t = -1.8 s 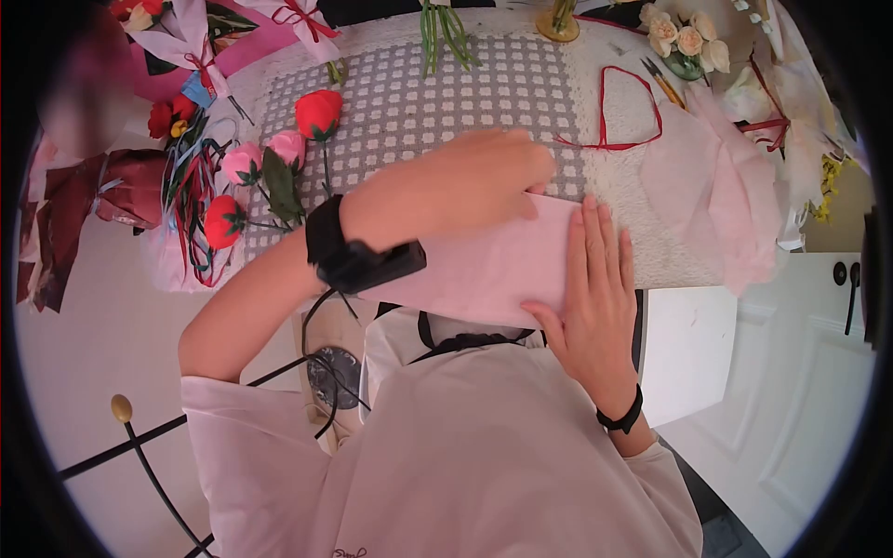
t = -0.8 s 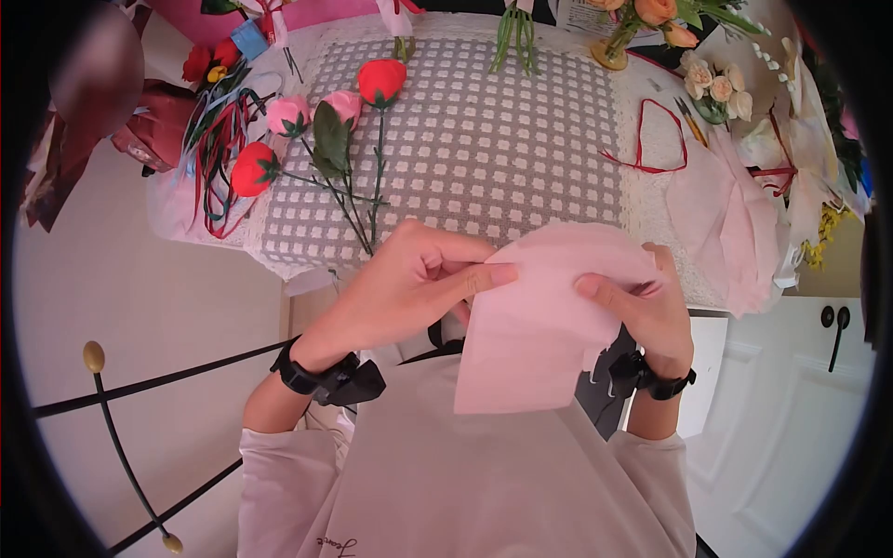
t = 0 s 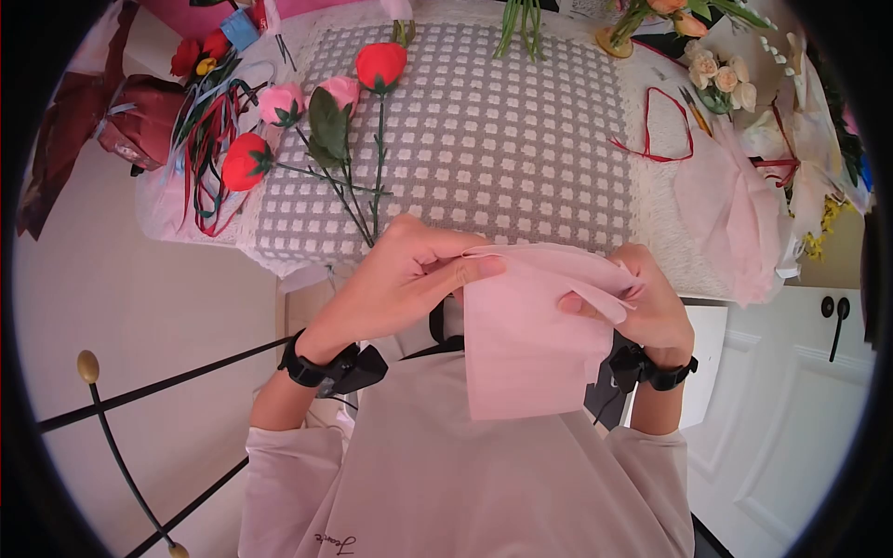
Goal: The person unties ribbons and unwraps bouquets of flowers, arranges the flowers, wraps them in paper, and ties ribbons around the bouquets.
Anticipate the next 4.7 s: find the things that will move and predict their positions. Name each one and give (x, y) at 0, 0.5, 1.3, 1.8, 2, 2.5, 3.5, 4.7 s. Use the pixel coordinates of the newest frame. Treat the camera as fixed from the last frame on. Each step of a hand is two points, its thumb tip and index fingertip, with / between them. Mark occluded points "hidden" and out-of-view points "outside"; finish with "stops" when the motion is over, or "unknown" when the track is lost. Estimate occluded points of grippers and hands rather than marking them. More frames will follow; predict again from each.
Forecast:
folded pink wrapping paper: (533, 328) (526, 326) (514, 315) (500, 309) (555, 308) (542, 322) (526, 315) (546, 320)
left hand: (495, 263)/(497, 260) (484, 231)/(491, 248) (475, 229)/(477, 238) (474, 247)/(482, 242) (495, 293)/(525, 276) (523, 327)/(521, 311) (493, 307)/(500, 295) (437, 311)/(442, 298)
right hand: (564, 308)/(579, 310) (553, 305)/(570, 311) (552, 306)/(567, 316) (552, 313)/(561, 276) (565, 316)/(595, 251) (569, 321)/(568, 314) (567, 317)/(569, 304) (649, 301)/(641, 290)

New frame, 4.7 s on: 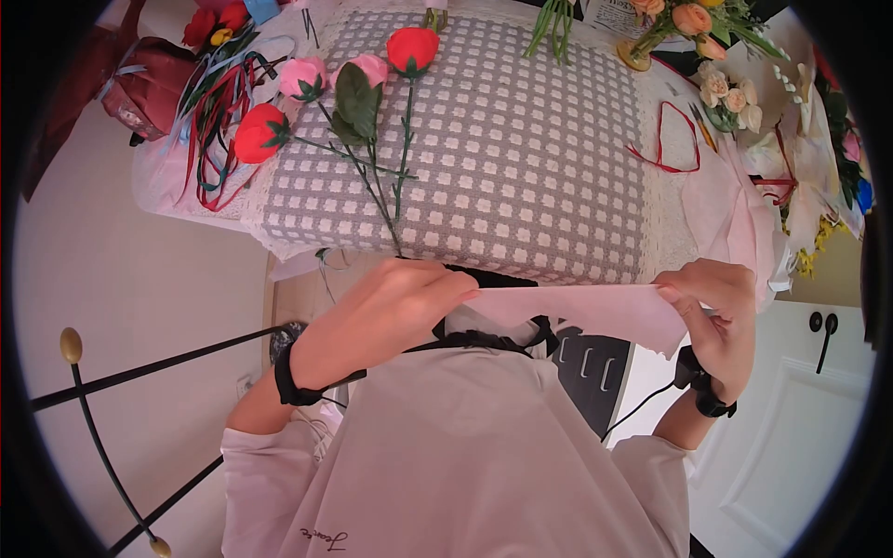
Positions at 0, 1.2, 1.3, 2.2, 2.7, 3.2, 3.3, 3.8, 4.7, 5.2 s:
folded pink wrapping paper: (579, 310) (546, 316) (545, 300) (547, 184) (501, 153) stops
pink rose with bare stem: (304, 80) (304, 80) (304, 80) (304, 80) (304, 80) (304, 80) (304, 80) (302, 79) (313, 132) (243, 168)
pink rose with leaves: (366, 73) (366, 73) (366, 73) (366, 73) (366, 73) (366, 73) (366, 73) (366, 73) (362, 80) (345, 68)
left hand: (456, 301)/(463, 287) (469, 259)/(465, 266) (468, 230)/(468, 241) (524, 275)/(551, 202) (527, 288)/(538, 206) (323, 175)/(326, 153) (348, 165)/(350, 147) (366, 160)/(348, 150) (325, 235)/(316, 216) (311, 245)/(306, 222)
right hand: (666, 298)/(660, 288) (656, 270)/(647, 274) (655, 258)/(647, 265) (639, 205)/(647, 167) (547, 243)/(570, 153) (553, 202)/(579, 132) (557, 198)/(583, 132) (566, 196)/(594, 138) (393, 274)/(403, 266) (378, 274)/(379, 272)

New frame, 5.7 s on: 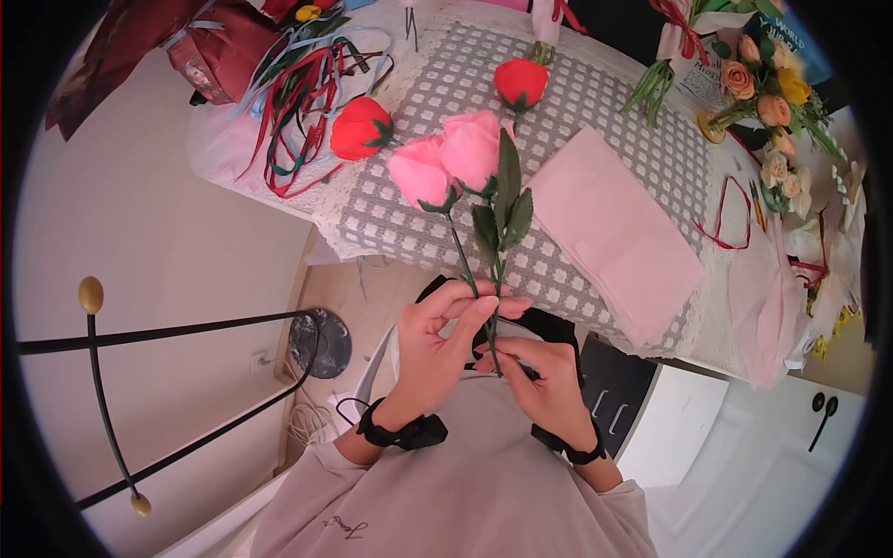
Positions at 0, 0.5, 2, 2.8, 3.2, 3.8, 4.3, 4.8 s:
pink rose with bare stem: (426, 174) (434, 180) (481, 171) (486, 180) (498, 183) (505, 191) (421, 199) (333, 195)
pink rose with leaves: (477, 151) (502, 146) (537, 168) (552, 188) (579, 200) (582, 204) (492, 202) (413, 180)
left hand: (485, 298)/(497, 290) (498, 306)/(511, 284) (516, 300)/(535, 287) (519, 312)/(532, 307) (522, 318)/(530, 315) (518, 330)/(533, 321) (476, 325)/(494, 329) (414, 291)/(433, 296)
right hand: (497, 354)/(491, 348) (505, 360)/(496, 353) (513, 364)/(507, 363) (512, 368)/(506, 362) (511, 368)/(503, 349) (500, 360)/(491, 364) (475, 359)/(469, 346) (485, 232)/(510, 227)

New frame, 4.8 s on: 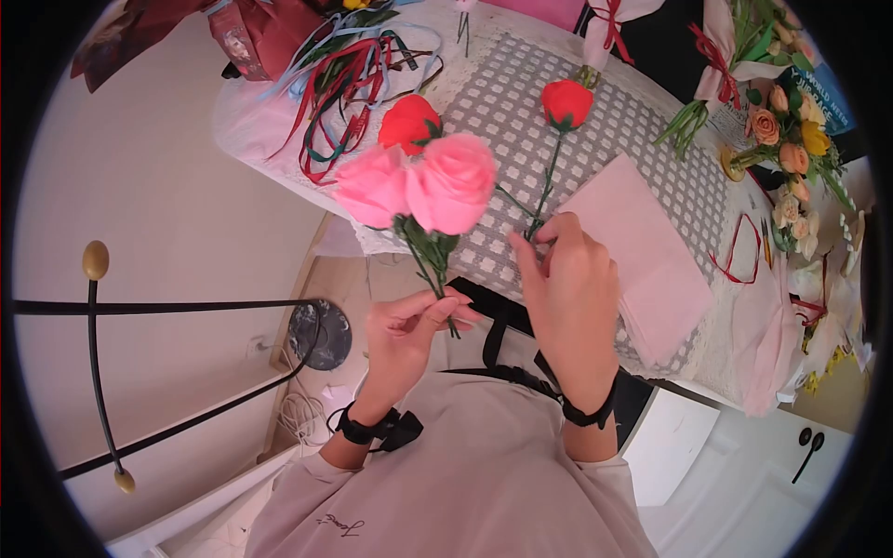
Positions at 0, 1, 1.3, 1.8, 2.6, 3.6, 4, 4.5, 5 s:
pink rose with bare stem: (374, 188) (395, 157) (375, 122) (502, 82) (528, 185) (596, 195) (606, 193) (610, 221) (581, 190)
pink rose with leaves: (451, 184) (485, 148) (460, 106) (602, 101) (623, 157) (671, 271) (688, 279) (696, 291) (697, 287)
red rose: (567, 105) (569, 78) (596, 65) (761, 125) (612, 215) (595, 254) (610, 255) (614, 300) (537, 243)
left hand: (448, 294)/(464, 301) (481, 280)/(499, 278) (464, 251)/(484, 253) (534, 254)/(549, 257) (560, 328)/(567, 330) (557, 374)/(567, 386) (563, 366)/(579, 368) (561, 361)/(570, 352) (561, 359)/(573, 355)
right hand: (524, 244)/(547, 242) (573, 255)/(576, 261) (601, 245)/(603, 250) (608, 318)/(625, 307) (562, 346)/(564, 340) (573, 358)/(578, 341) (582, 347)/(598, 334) (597, 334)/(611, 338) (599, 345)/(605, 335)

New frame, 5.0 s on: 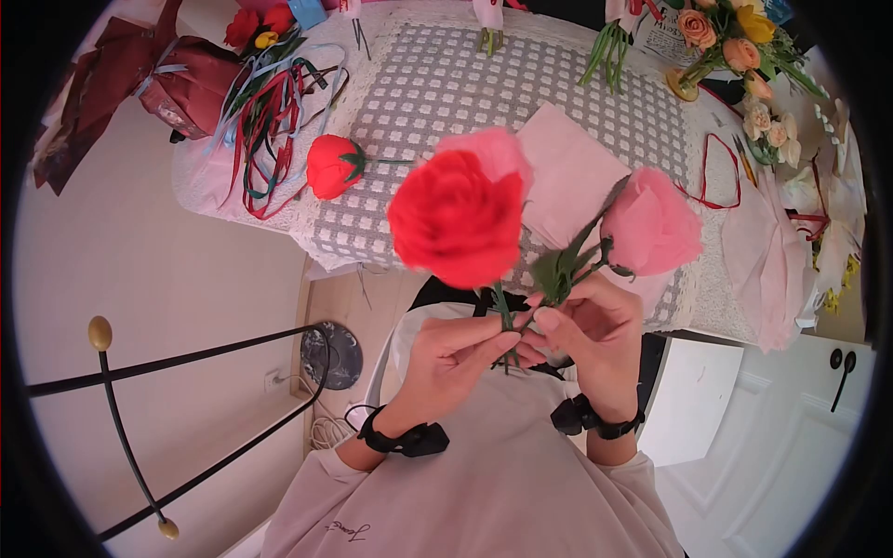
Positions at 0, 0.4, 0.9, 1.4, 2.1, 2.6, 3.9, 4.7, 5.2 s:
pink rose with bare stem: (491, 153) (507, 181) (513, 164) (533, 181) (526, 188) (392, 176) (394, 160) (448, 254) (502, 271)
pink rose with leaves: (650, 223) (634, 219) (606, 228) (595, 239) (587, 245) (450, 210) (478, 194) (536, 234) (578, 271)
red rose: (456, 220) (553, 271) (503, 237) (500, 238) (495, 243) (360, 228) (380, 225) (458, 342) (492, 351)
red rose: (335, 166) (335, 166) (335, 166) (335, 166) (335, 166) (335, 166) (527, 303) (545, 327) (575, 353)
left hand: (512, 334)/(528, 328) (503, 325)/(512, 309) (498, 323)/(511, 301) (507, 328)/(511, 323) (507, 332)/(518, 334) (424, 312)/(445, 321) (436, 302)/(450, 305) (478, 343)/(477, 318) (505, 362)/(514, 327)
right hand: (539, 313)/(545, 300) (532, 302)/(535, 294) (524, 305)/(523, 293) (515, 309)/(527, 301) (502, 318)/(517, 315) (441, 288)/(447, 271) (466, 359)/(461, 323) (487, 364)/(484, 332) (519, 383)/(518, 349)

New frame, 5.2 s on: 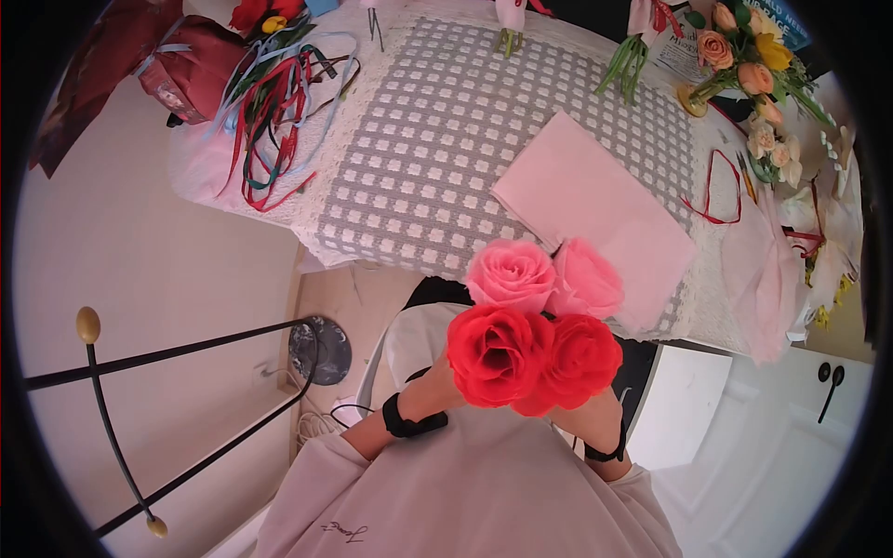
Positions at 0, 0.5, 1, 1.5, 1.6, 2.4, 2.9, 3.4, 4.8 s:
pink rose with bare stem: (511, 276) (569, 344) (567, 352) (576, 358) (582, 357) (523, 376) (504, 370) (482, 362) (495, 348)
pink rose with leaves: (586, 279) (621, 339) (616, 352) (621, 364) (626, 361) (578, 379) (557, 372) (533, 376) (545, 368)
red rose: (498, 356) (547, 419) (532, 413) (534, 413) (542, 412) (485, 413) hidden hidden hidden
red rose: (580, 360) (604, 411) (589, 418) (589, 422) (594, 420) (542, 430) (531, 426) (529, 425) (548, 405)
left hand: (509, 367)/(521, 333) (510, 384)/(538, 357) (520, 390)/(534, 371) (519, 375)/(521, 362) (520, 374)/(523, 364) (477, 364)/(506, 338) (524, 424)/(563, 384) (517, 410)/(525, 402) (528, 387)/(559, 380)
right hand: (523, 388)/(525, 355) (550, 415)/(553, 372) (550, 408)/(546, 369) (557, 411)/(564, 360) (560, 412)/(570, 361) (539, 385)/(542, 361) (521, 385)/(520, 362) (513, 381)/(513, 358) (513, 380)/(514, 347)

